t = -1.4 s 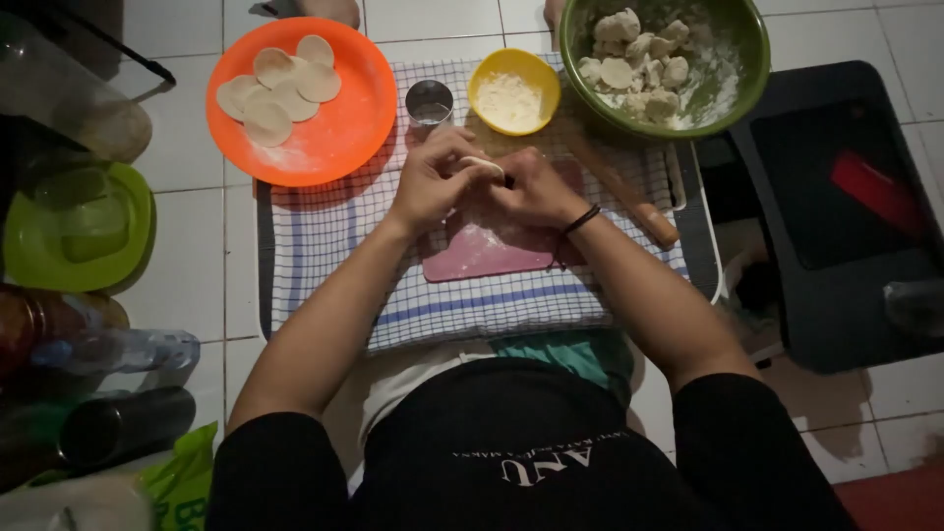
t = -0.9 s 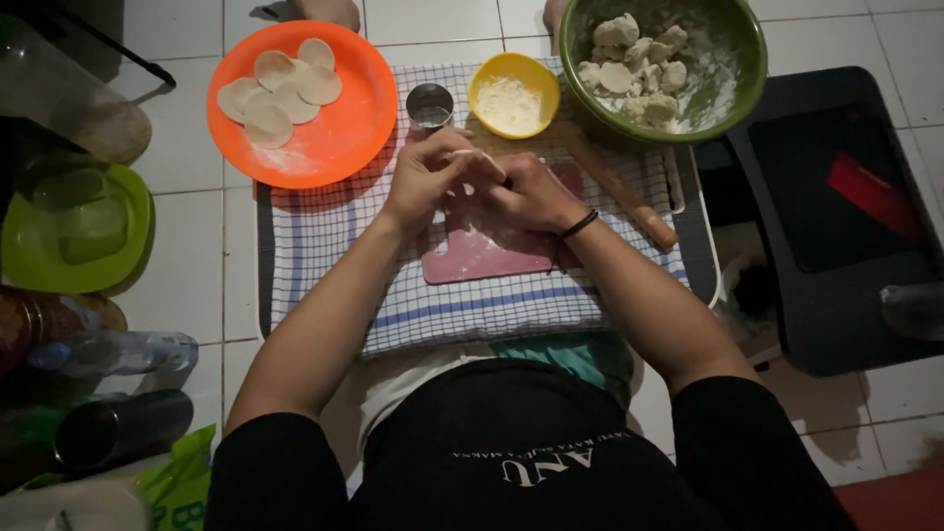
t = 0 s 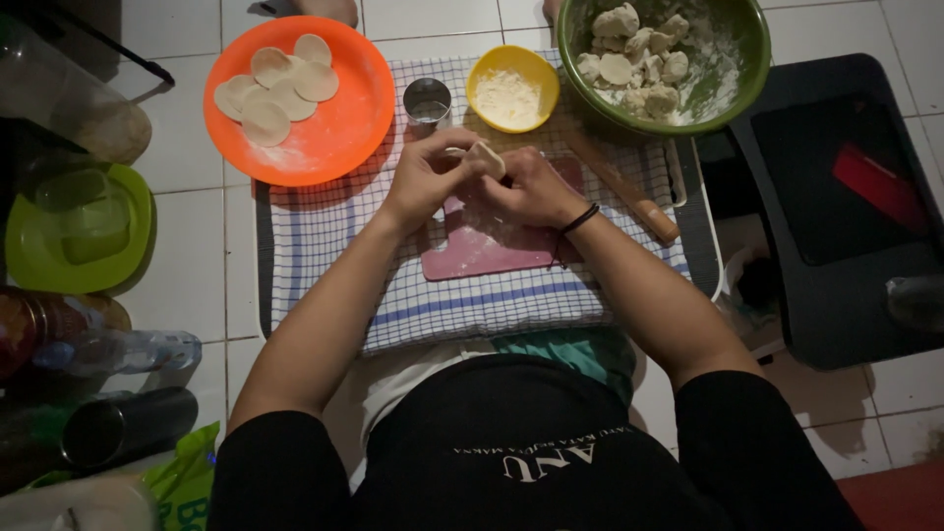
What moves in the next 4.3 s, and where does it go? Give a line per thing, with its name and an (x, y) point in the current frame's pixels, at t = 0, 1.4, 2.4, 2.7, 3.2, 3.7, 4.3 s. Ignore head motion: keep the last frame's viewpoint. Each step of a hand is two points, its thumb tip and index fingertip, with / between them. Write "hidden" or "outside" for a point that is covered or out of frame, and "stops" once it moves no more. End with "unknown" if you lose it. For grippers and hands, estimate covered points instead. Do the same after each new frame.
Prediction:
small piece of pale dough: (487, 158) (466, 146) (470, 161) (472, 158) (474, 159) (479, 167) (474, 156)
left hand: (490, 160)/(487, 147) (470, 143)/(472, 143) (459, 134)/(464, 136) (470, 138)/(476, 135) (476, 142)/(474, 129) (471, 148)/(465, 148) (488, 165)/(479, 163)
right hand: (469, 180)/(494, 199) (473, 174)/(494, 199) (468, 170)/(491, 191) (476, 162)/(498, 190) (471, 174)/(499, 198) (469, 189)/(499, 198) (469, 195)/(492, 198)

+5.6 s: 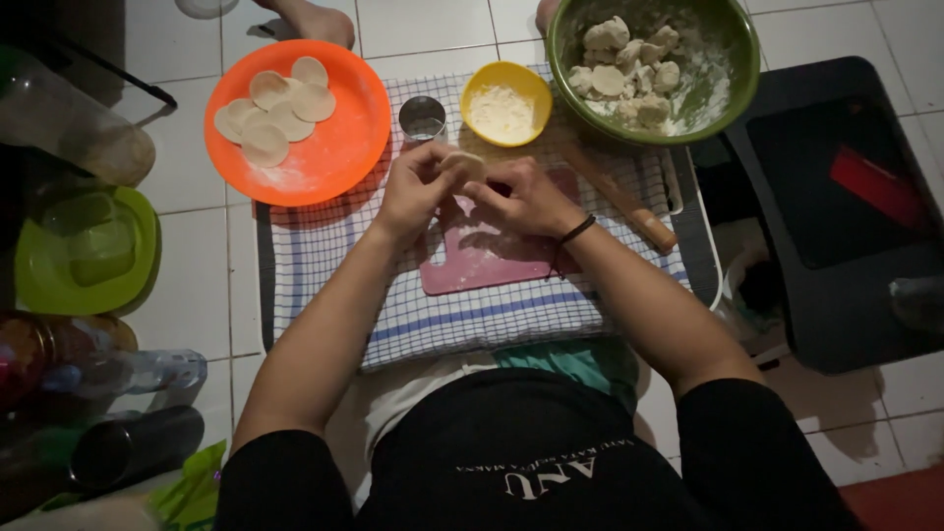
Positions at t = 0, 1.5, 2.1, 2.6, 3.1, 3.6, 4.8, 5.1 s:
small piece of pale dough: (462, 168) (470, 188) (472, 186) (475, 172) (480, 172) (472, 165) (476, 161) (468, 168)
left hand: (463, 163)/(458, 162) (470, 165)/(473, 170) (476, 165)/(477, 167) (476, 174)/(470, 152) (479, 180)/(469, 147) (481, 180)/(468, 140) (478, 167)/(475, 152) (468, 162)/(464, 164)
right hand: (464, 190)/(496, 207) (476, 171)/(502, 209) (468, 168)/(491, 206) (484, 158)/(498, 199) (477, 158)/(496, 189) (468, 163)/(481, 180) (465, 182)/(455, 131) (459, 188)/(455, 151)

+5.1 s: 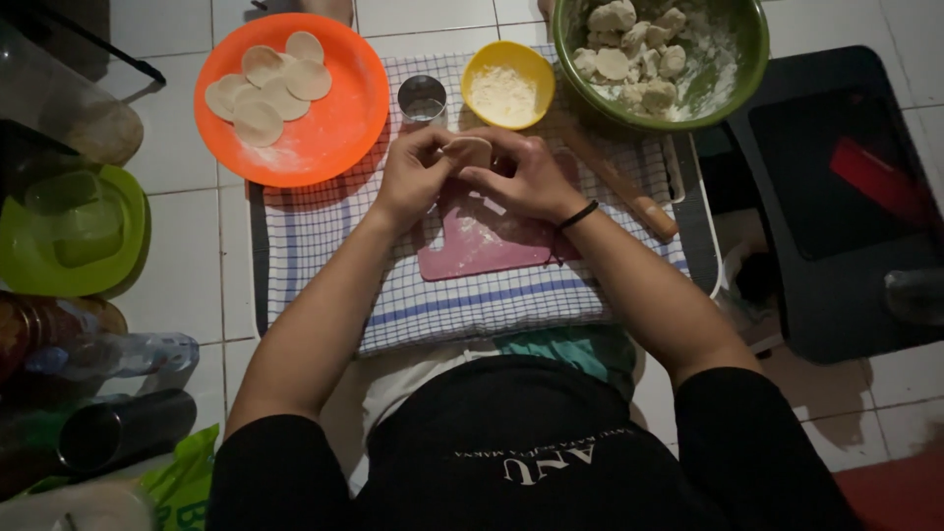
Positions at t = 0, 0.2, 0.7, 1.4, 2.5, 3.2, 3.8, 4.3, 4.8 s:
small piece of pale dough: (469, 152) (466, 147) (468, 140) (459, 107) (465, 149) (467, 150) (461, 137) (462, 126) (462, 126)
left hand: (468, 146)/(465, 148) (467, 138)/(463, 143) (481, 134)/(476, 135) (456, 85)/(467, 86) (452, 124)/(461, 116) (463, 146)/(458, 129) (462, 135)/(460, 120) (462, 137)/(458, 115) (462, 129)/(459, 121)
right hand: (459, 173)/(456, 134) (465, 161)/(461, 135) (466, 154)/(464, 125) (466, 109)/(456, 87) (468, 141)/(466, 132) (478, 151)/(476, 134) (462, 170)/(462, 118) (470, 138)/(469, 121) (467, 135)/(468, 128)

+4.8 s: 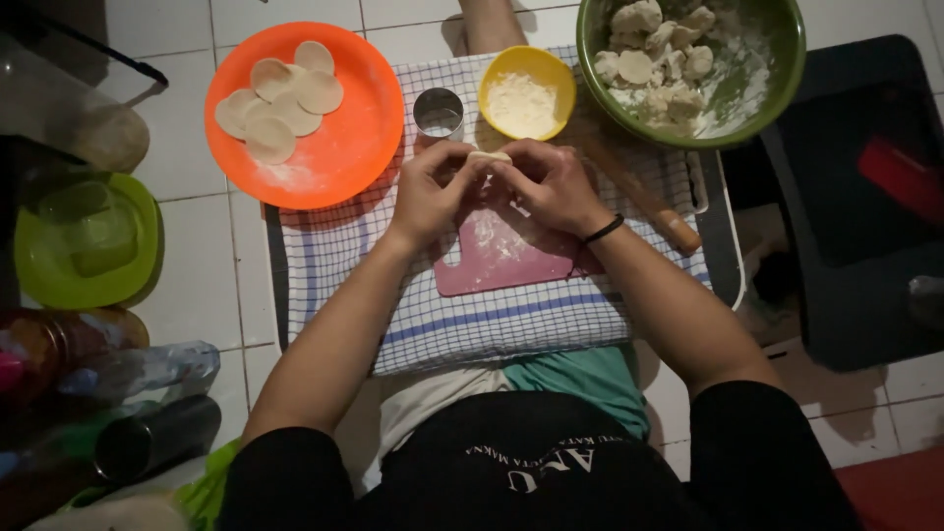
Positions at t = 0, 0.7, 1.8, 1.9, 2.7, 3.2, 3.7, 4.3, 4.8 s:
small piece of pale dough: (488, 159) (487, 172) (489, 179) (486, 178) stops
left hand: (489, 163)/(485, 154) (489, 163)/(492, 159) (493, 189)/(490, 176) (488, 186)/(489, 178) (481, 179)/(484, 176) (497, 188)/(491, 165) (480, 173)/(478, 166) stops
right hand: (493, 169)/(494, 160) (494, 171)/(493, 160) (494, 177)/(495, 173) (492, 178)/(490, 172) (498, 182)/(493, 171) (497, 174)/(495, 168) (492, 171)/(488, 162) (491, 184)/(485, 165) (483, 188)/(493, 185)

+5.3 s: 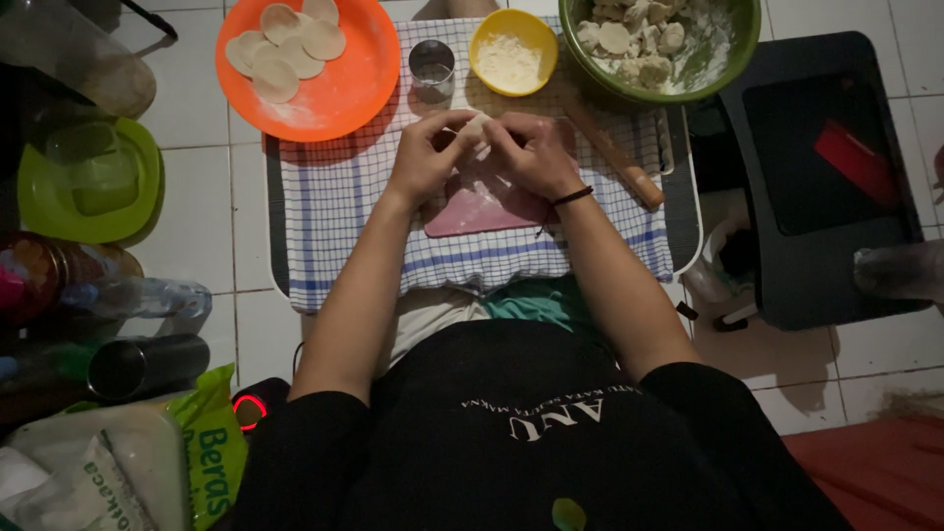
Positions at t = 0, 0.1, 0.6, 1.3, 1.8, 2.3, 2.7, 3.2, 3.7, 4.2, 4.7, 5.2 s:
small piece of pale dough: (476, 131) (478, 130) (486, 127) (475, 138) (474, 132) (474, 123) (472, 129) (474, 129) (474, 134) (478, 132) (482, 140) (481, 160)
left hand: (481, 136)/(477, 117) (487, 148)/(476, 114) (486, 150)/(474, 112) (467, 130)/(457, 82) (467, 127)/(461, 104) (475, 137)/(470, 117) (471, 128)/(467, 117) (464, 126)/(463, 119) (476, 129)/(471, 119) (468, 122)/(462, 117) (484, 142)/(477, 138) (481, 157)/(470, 132)
right hand: (485, 122)/(491, 147) (489, 122)/(495, 146) (488, 126)/(489, 123) (485, 148)/(472, 139) (483, 140)/(482, 125) (481, 136)/(485, 122) (479, 132)/(476, 121) (480, 130)/(475, 126) (474, 135)/(476, 131) (474, 146)/(476, 122) (483, 155)/(477, 135) (635, 138)/(634, 142)

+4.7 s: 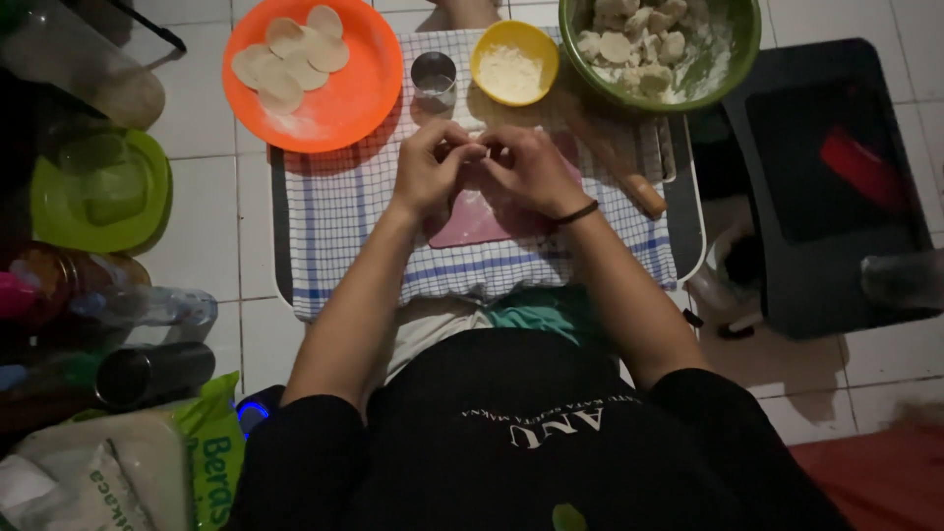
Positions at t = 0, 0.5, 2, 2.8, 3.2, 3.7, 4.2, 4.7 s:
small piece of pale dough: (481, 153) (481, 172) (493, 188) (496, 197) (500, 189) (495, 177) stops
left hand: (484, 154)/(477, 151) (481, 168)/(470, 145) (444, 241)/(417, 203) (510, 215)/(502, 183) (512, 207)/(507, 173) (505, 193)/(498, 169) (496, 180)/(494, 168) (493, 182)/(494, 169)
right hand: (482, 167)/(476, 148) (634, 147)/(633, 150) (681, 178)/(683, 168) (509, 199)/(508, 192) (504, 196)/(505, 175) (510, 173)/(502, 166) (501, 175)/(498, 158) (502, 178)/(497, 169)

